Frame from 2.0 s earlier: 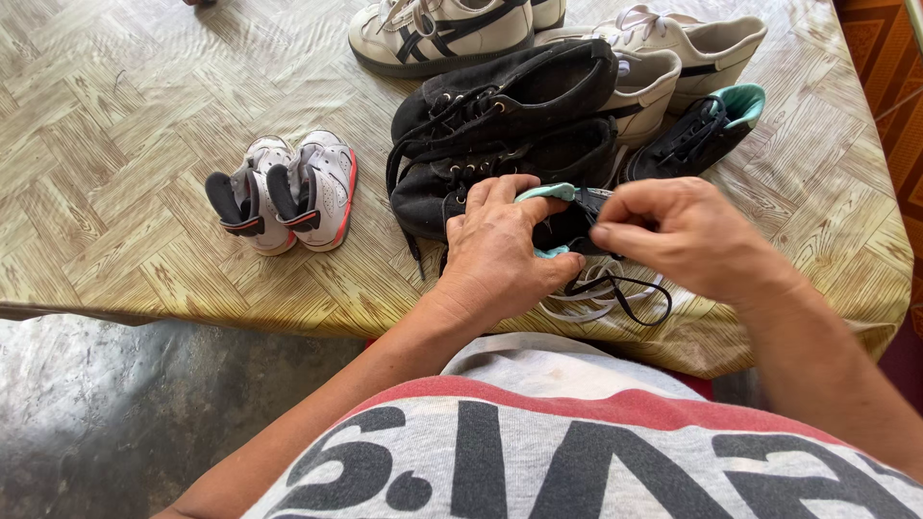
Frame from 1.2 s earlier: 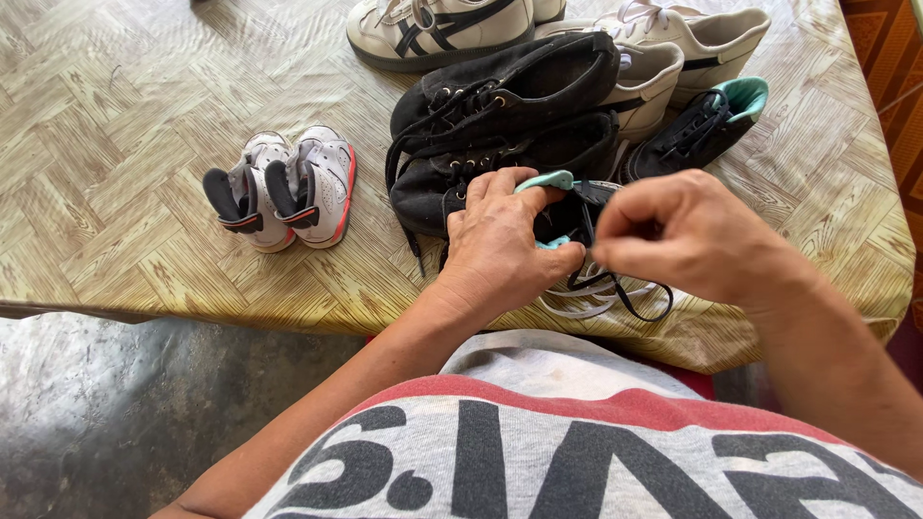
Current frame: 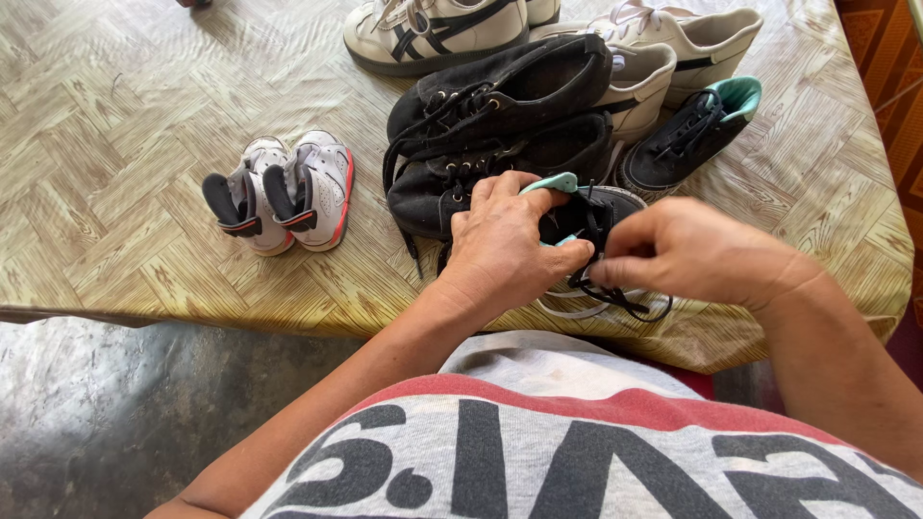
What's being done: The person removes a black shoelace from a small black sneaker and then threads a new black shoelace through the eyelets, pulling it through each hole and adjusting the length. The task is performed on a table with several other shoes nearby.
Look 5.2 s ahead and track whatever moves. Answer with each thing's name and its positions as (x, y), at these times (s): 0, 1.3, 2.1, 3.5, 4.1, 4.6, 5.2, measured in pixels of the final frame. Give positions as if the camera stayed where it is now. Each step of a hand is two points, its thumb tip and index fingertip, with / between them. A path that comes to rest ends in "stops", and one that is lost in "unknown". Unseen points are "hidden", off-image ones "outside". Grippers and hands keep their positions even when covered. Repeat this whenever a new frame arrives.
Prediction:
small black sneaker with mint lining: (584, 223) (581, 190) (564, 218) (561, 222) (585, 220) (574, 224) (585, 225)
black shoelace: (613, 288) (622, 289) (617, 283) (607, 285) (603, 285) (602, 289) (657, 231)
left hand: (584, 256)/(558, 204) (578, 211)/(554, 174) (571, 254)/(559, 205) (566, 262)/(567, 220) (565, 251)/(565, 207) (565, 256)/(565, 212) (567, 231)/(568, 201)
right hand: (591, 276)/(605, 274) (580, 251)/(567, 248) (610, 224)/(584, 211) (592, 244)/(588, 230) (626, 216)/(615, 206) (622, 222)/(621, 210) (648, 193)/(660, 199)

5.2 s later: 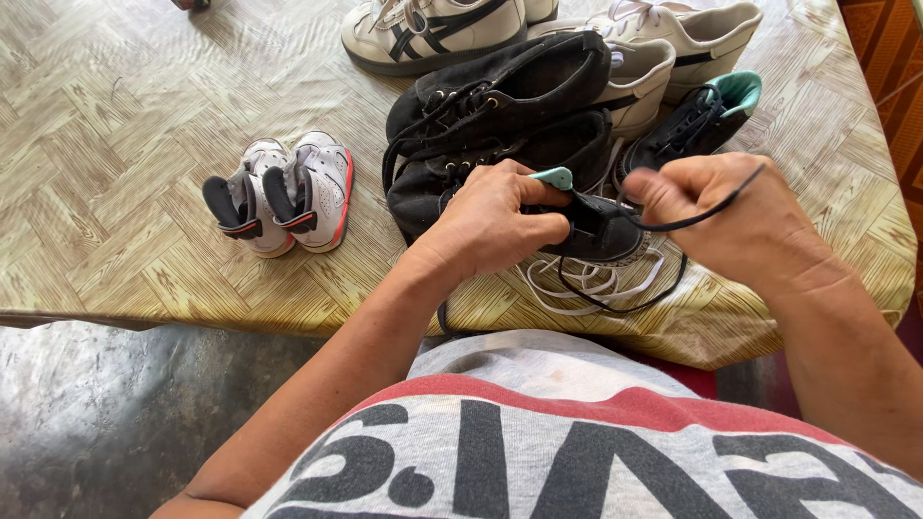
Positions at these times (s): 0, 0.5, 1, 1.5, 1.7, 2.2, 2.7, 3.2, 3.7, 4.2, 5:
small black sneaker with mint lining: (584, 223) (589, 216) (582, 214) (550, 186) (496, 218) (499, 234) (510, 246) (502, 239) (473, 225) (415, 232) (446, 158)
black shoelace: (656, 228) (673, 241) (647, 252) (660, 167) (640, 172) (564, 200) (611, 193) (633, 264) (551, 244) (559, 274) (559, 274)
large black canvas shoe: (490, 159) (490, 159) (490, 159) (490, 159) (490, 159) (490, 159) (490, 159) (490, 159) (490, 159) (490, 159) (645, 104)
large black canvas shoe: (498, 92) (498, 92) (498, 92) (498, 92) (498, 92) (498, 92) (498, 92) (498, 92) (498, 92) (498, 92) (688, 29)
left hand: (566, 229)/(567, 199) (561, 223)/(559, 192) (569, 222)/(562, 190) (521, 193)/(512, 194) (479, 223)/(476, 216) (490, 247)/(488, 225) (502, 259)/(498, 232) (496, 234)/(480, 229) (497, 242)/(459, 224) (444, 233)/(415, 234) (507, 205)/(453, 147)
right hand: (647, 190)/(659, 196) (640, 175)/(647, 184) (656, 182)/(663, 203) (747, 125)/(731, 147) (758, 101)/(756, 126) (573, 206)/(564, 186) (653, 167)/(653, 178) (626, 196)/(640, 185) (580, 232)/(563, 251) (541, 236)/(548, 227) (528, 160)/(517, 117)

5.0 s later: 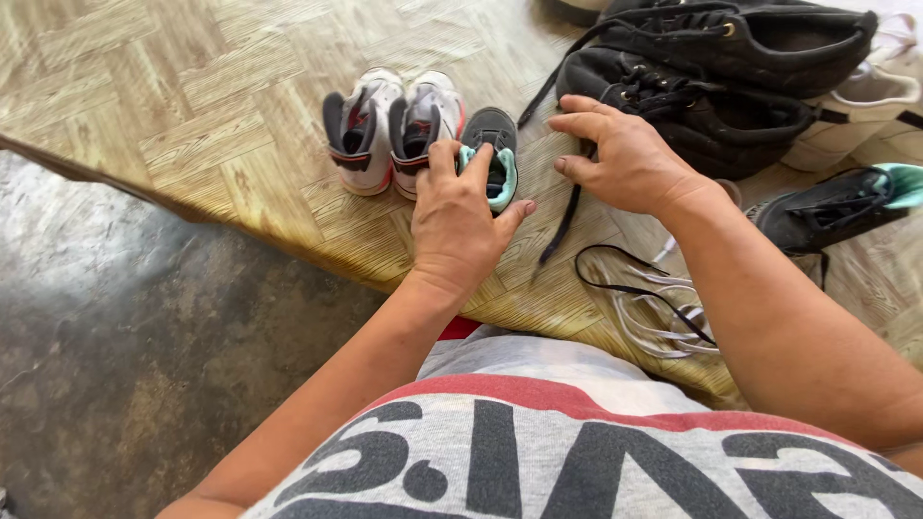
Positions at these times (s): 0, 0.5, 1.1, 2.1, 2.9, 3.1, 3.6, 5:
small black sneaker with mint lining: (490, 156) (418, 185) stops
small black sneaker with mint lining: (834, 211) (834, 211) (623, 170) (630, 187) (634, 184) (634, 184) (630, 206) (621, 194)
black shoelace: (829, 212) (829, 212) (616, 164) (551, 196) (640, 169) (638, 172) (663, 211) (615, 186)
large black canvas shoe: (685, 115) (555, 101) stops
large black canvas shoe: (736, 43) (583, 29) stops
left hand: (533, 207)/(483, 144) (539, 184)/(517, 130) (596, 183)/(588, 179) (497, 147)/(511, 183) (539, 160)/(545, 193) (547, 177)/(528, 131) (590, 216)/(570, 149) (560, 188)/(574, 207)
right hand: (556, 164)/(548, 119) (790, 162)/(778, 133) (654, 190)/(660, 166) (673, 195)/(681, 175) (839, 126)/(822, 187) (743, 189)/(762, 174) (655, 174)/(654, 161) (668, 222)/(662, 172)

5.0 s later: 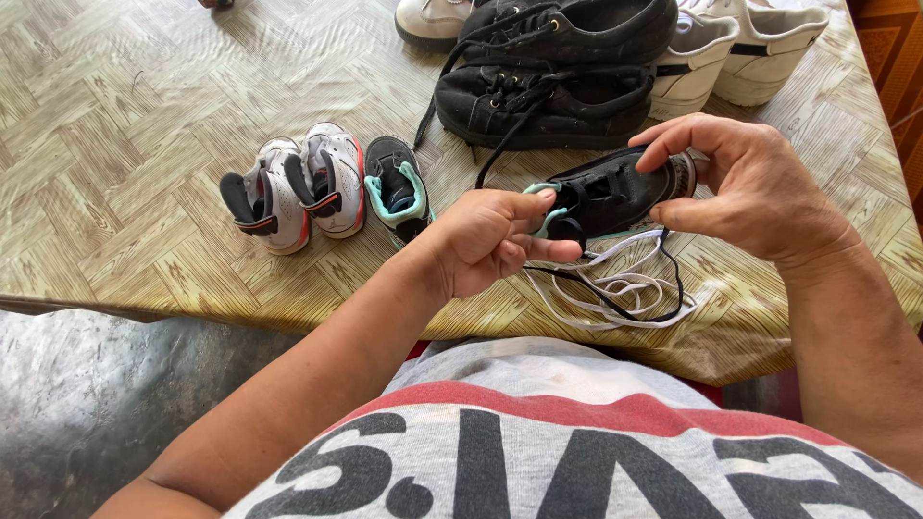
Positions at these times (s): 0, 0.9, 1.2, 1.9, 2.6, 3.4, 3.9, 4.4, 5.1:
small black sneaker with mint lining: (609, 195) (626, 189) (604, 214) (617, 210) (643, 201) (633, 187) (633, 211) (624, 225) (625, 230)
black shoelace: (603, 187) (631, 177) (615, 183) (615, 191) (649, 235) (636, 259) (646, 205) (636, 222) (640, 231)
left hand: (547, 190)/(563, 209) (572, 163)/(631, 181) (582, 189)/(624, 202) (594, 183)/(635, 210) (587, 187)/(620, 200) (587, 170)/(625, 200) (603, 207)/(619, 211) (630, 243)/(640, 227) (631, 246)/(639, 236)
right hand: (654, 220)/(646, 172) (662, 170)/(664, 161) (613, 192)/(620, 190) (618, 208)/(630, 196) (687, 236)/(666, 255) (674, 271)/(663, 272) (667, 203)/(670, 197) (645, 235)/(651, 233) (642, 238)/(651, 232)

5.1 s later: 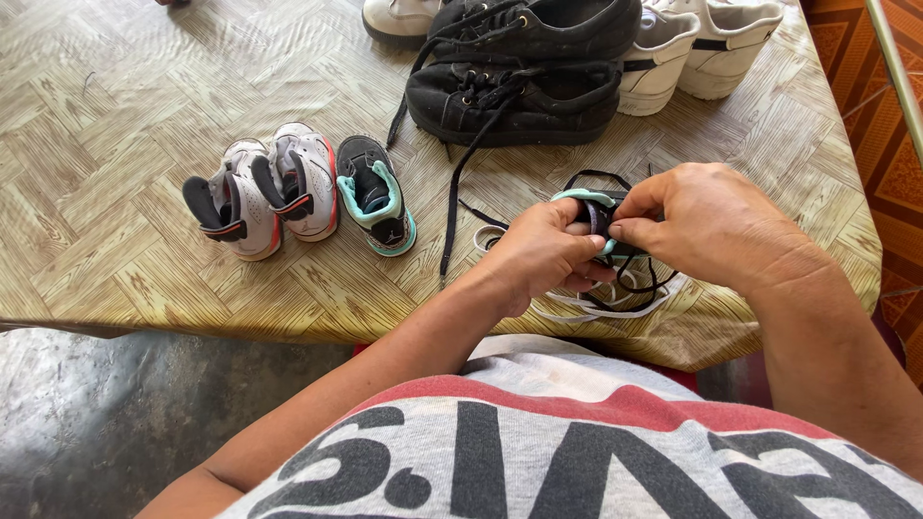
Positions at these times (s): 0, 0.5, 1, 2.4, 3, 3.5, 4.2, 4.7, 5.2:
small black sneaker with mint lining: (598, 223) (599, 223) (606, 222) (600, 214) (631, 228) (567, 214) (552, 217) (564, 221) (567, 221)
black shoelace: (613, 223) (611, 215) (620, 216) (613, 207) (651, 199) (579, 204) (562, 206) (575, 218) (570, 203)
left hand: (604, 239)/(612, 229) (605, 245)/(614, 225) (597, 234)/(608, 220) (595, 232)/(603, 220) (605, 250)/(613, 234) (544, 212)/(552, 216) (542, 216)/(547, 216) (542, 207)/(550, 214) (542, 208)/(547, 214)
right hand: (615, 230)/(623, 224) (609, 226)/(609, 232) (629, 223)/(622, 228) (614, 216)/(615, 218) (678, 137)/(670, 158) (589, 205)/(577, 173) (565, 206)/(568, 189) (578, 214)/(569, 217) (572, 202)/(566, 196)

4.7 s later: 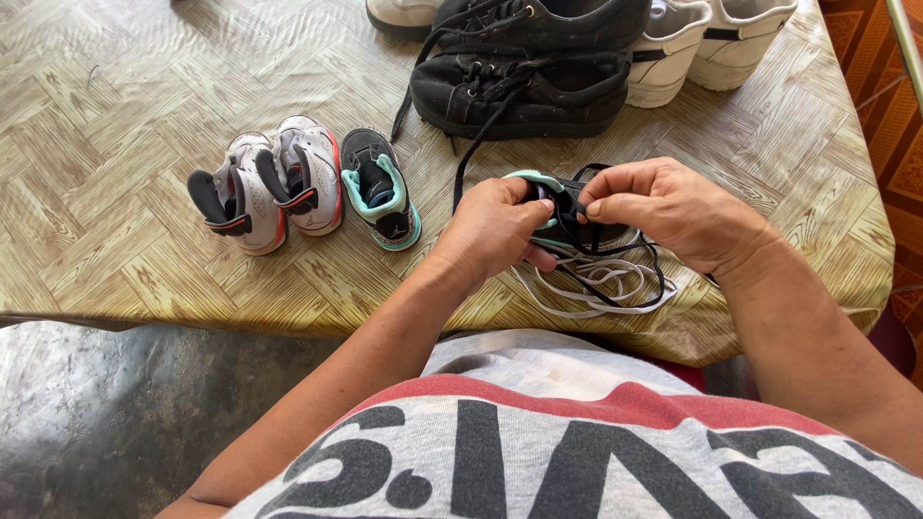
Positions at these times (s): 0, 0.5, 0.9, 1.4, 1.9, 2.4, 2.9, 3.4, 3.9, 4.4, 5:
black shoelace: (584, 213) (578, 199) (597, 190) (616, 176) (575, 197) (605, 198) (595, 183) (570, 206) (575, 191) (587, 206) (620, 192)
left hand: (551, 202)/(558, 209) (550, 204)/(555, 210) (548, 205)/(553, 209) (540, 205)/(547, 205) (543, 208)/(554, 209) (536, 206)/(546, 211) (557, 213)/(555, 207) (557, 192)/(559, 203) (546, 194)/(554, 204) (558, 187)/(558, 198) (562, 183)/(555, 193)
right hand: (587, 209)/(577, 213) (581, 197)/(575, 191) (608, 176)/(603, 183) (670, 144)/(655, 147) (578, 190)/(572, 180) (638, 154)/(635, 135) (606, 178)/(608, 176) (568, 214)/(572, 201) (546, 232)/(577, 240) (575, 277)/(575, 271) (654, 195)/(667, 183)

